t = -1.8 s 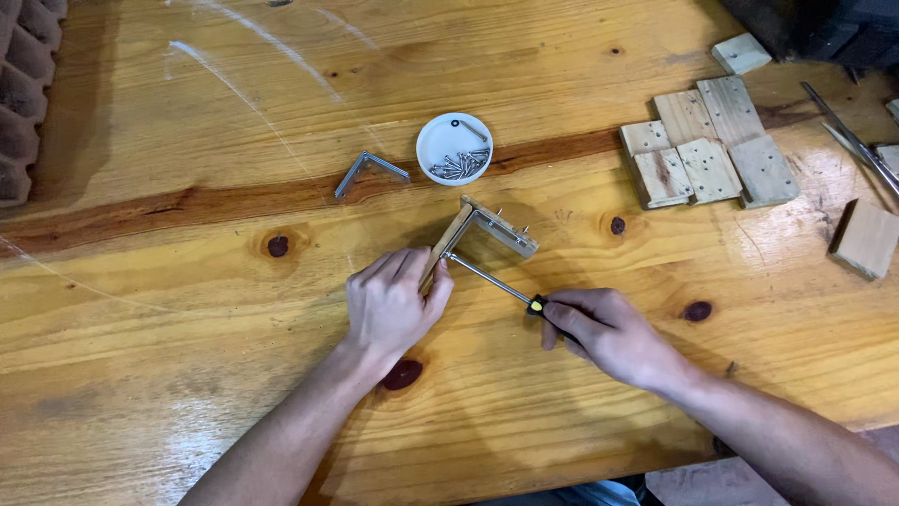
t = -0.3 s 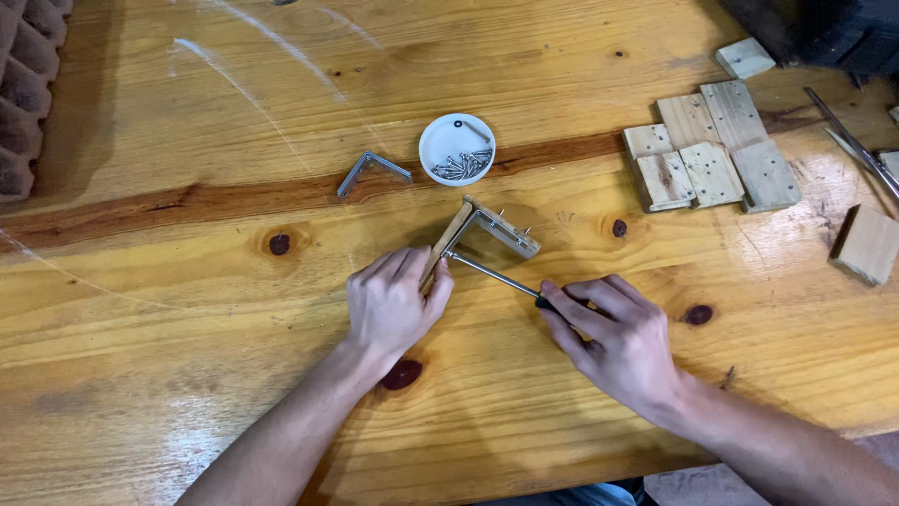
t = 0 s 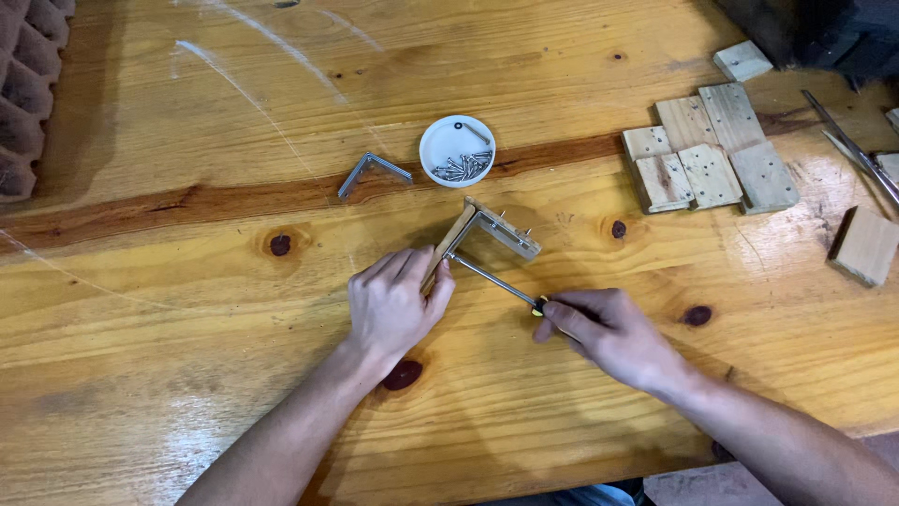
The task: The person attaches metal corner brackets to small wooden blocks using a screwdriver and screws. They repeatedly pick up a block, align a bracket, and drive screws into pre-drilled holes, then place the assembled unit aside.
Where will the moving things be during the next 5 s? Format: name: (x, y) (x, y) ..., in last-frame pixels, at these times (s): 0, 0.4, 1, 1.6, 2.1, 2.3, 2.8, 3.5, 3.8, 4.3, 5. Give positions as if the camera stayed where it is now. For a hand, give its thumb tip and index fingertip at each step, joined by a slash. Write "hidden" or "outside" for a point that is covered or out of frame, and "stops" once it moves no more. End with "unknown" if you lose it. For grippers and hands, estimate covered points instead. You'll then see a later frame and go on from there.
right hand: (549, 309)/(537, 314) (545, 316)/(533, 298) (543, 322)/(536, 299) (547, 325)/(537, 307) (553, 313)/(551, 342) (547, 326)/(533, 299) (550, 322)/(536, 310) (543, 330)/(536, 306) (552, 322)/(536, 304) (544, 320)/(543, 339) (548, 325)/(538, 314)

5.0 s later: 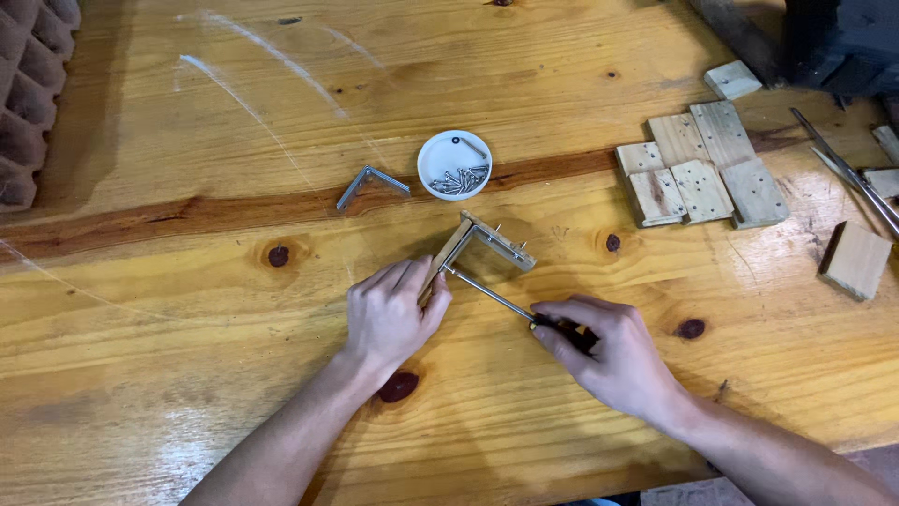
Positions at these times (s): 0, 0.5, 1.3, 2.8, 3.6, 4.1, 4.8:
black and yellow screwdriver: (534, 320) (534, 327) (534, 321) (540, 316) (543, 314) (545, 318) (555, 334)
right hand: (547, 335)/(537, 324) (552, 335)/(530, 322) (548, 340)/(531, 321) (551, 339)/(538, 311) (555, 336)/(541, 314) (550, 340)/(542, 315) (553, 342)/(556, 319)

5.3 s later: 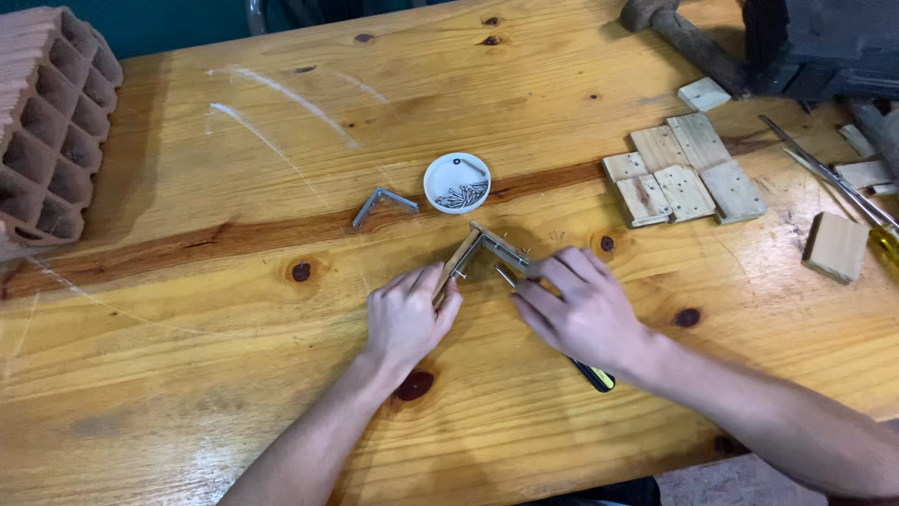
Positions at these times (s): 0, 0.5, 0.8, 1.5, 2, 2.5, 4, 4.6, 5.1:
long wooden block with holes: (457, 261) (455, 263) (456, 260) (455, 264) (456, 265) (463, 261) (439, 266) (435, 242) (575, 198)
wooden block with metal corner bracket: (504, 252) (485, 238) (482, 235) (479, 237) (507, 250) (509, 247) (497, 259) (505, 261) (505, 261)
small silver screw: (459, 274) (460, 276) (460, 274) (479, 228) hidden hidden hidden hidden hidden
left hand: (454, 285)/(448, 269) (455, 283)/(448, 268) (458, 284)/(450, 272) (456, 285)/(450, 275) (456, 285)/(449, 272) (460, 279)/(454, 268) (437, 283)/(436, 269) (422, 260)/(423, 245) (551, 205)/(569, 168)
right hand: (517, 298)/(519, 294) (462, 275)/(469, 275) (464, 273)/(473, 277) (481, 228)/(485, 220) (470, 189)/(465, 183) (504, 215)/(497, 211) (505, 277)/(511, 267) (518, 264)/(512, 218) (603, 242)/(609, 193)

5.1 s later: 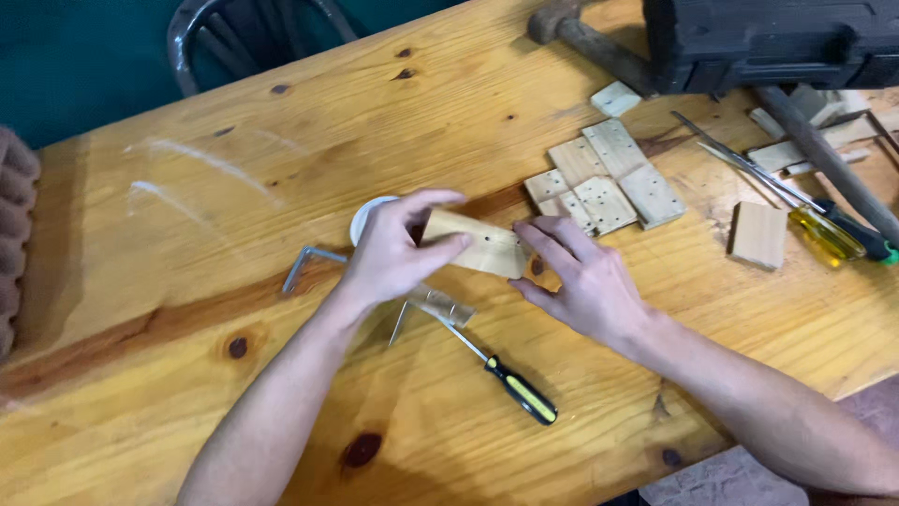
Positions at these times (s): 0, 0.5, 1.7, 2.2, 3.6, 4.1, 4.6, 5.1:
black and yellow screwdriver: (493, 365) (493, 365) (493, 365) (498, 365) (493, 328) (498, 330) (490, 325) (489, 319)
long wooden block with holes: (476, 245) (508, 230) (519, 218) stops
wooden block with metal corner bracket: (438, 304) (438, 304) (438, 304) (441, 298) (400, 303) (409, 298) (402, 295) (401, 299)
left hand: (459, 251)/(469, 212) (488, 221)/(482, 201) (425, 304)/(433, 284) (438, 313)/(444, 301) (405, 307)/(410, 293) (412, 303)/(415, 290) (405, 301)/(410, 284) (401, 305)/(407, 290)
right hand: (518, 278)/(511, 232) (534, 263)/(540, 244) (502, 340)/(505, 327) (509, 388)/(497, 360) (508, 335)/(485, 329) (508, 330)/(488, 325) (502, 331)/(479, 326) (497, 331)/(473, 315)

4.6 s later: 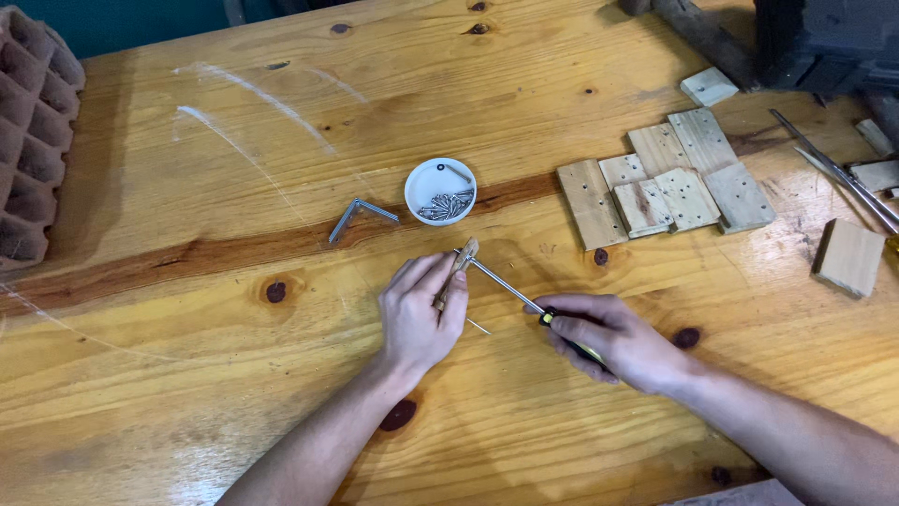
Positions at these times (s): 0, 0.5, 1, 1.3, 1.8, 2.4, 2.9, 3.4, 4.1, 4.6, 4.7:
right hand: (558, 323)/(530, 314) (557, 323)/(534, 302) (555, 324)/(547, 301) (566, 314)/(559, 333) (563, 326)/(560, 312) (564, 326)/(555, 299) (561, 319)/(550, 297) (562, 326)/(551, 318) (559, 327)/(553, 305) (569, 313)/(566, 338) (565, 321)/(559, 319)

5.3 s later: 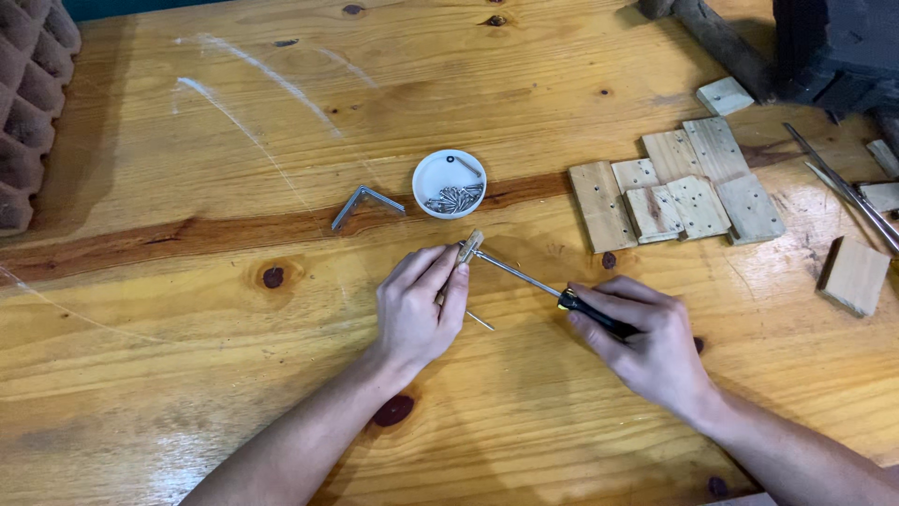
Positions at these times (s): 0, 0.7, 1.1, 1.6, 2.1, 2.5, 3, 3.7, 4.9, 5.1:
right hand: (572, 325)/(563, 302) (571, 322)/(563, 294) (575, 322)/(562, 311) (580, 312)/(577, 348) (572, 317)/(566, 340) (566, 319)/(564, 293) (571, 325)/(561, 308) (570, 321)/(561, 294) (568, 322)/(564, 291) (577, 313)/(565, 349)

